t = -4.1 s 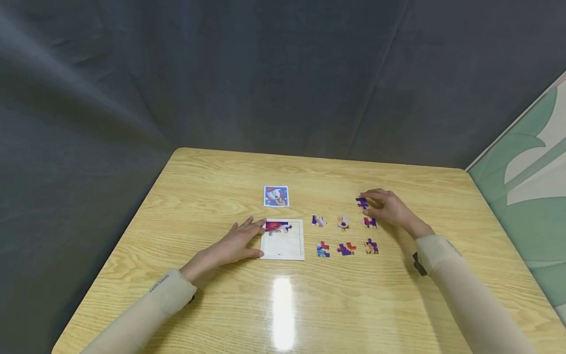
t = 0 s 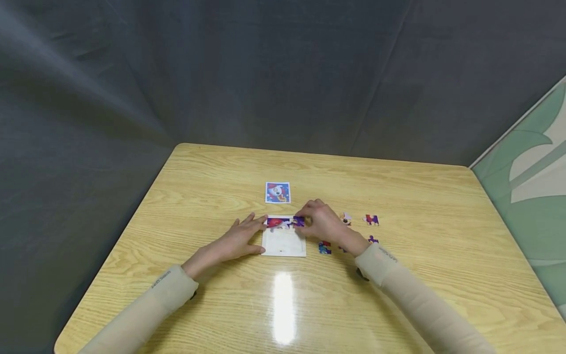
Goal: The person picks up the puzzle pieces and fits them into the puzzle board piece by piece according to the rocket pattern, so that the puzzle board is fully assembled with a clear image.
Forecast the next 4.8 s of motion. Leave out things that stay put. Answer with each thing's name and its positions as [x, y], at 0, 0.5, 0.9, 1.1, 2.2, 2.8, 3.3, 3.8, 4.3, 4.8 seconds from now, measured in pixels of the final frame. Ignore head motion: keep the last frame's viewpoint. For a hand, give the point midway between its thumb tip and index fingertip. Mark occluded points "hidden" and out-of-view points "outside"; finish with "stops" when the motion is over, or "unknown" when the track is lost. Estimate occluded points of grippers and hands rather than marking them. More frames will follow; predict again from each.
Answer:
right hand: [302, 224] [299, 224] [299, 225] [299, 225] [328, 215] [329, 219] [328, 219] stops

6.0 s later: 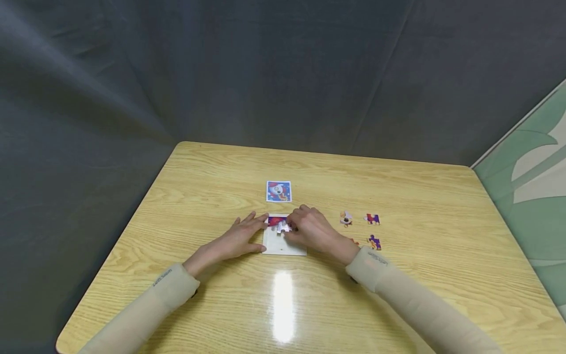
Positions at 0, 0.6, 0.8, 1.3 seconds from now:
white and purple edge puzzle piece: [283, 226] [273, 231] stops
right hand: [292, 230] [283, 234] [282, 234] [279, 233]

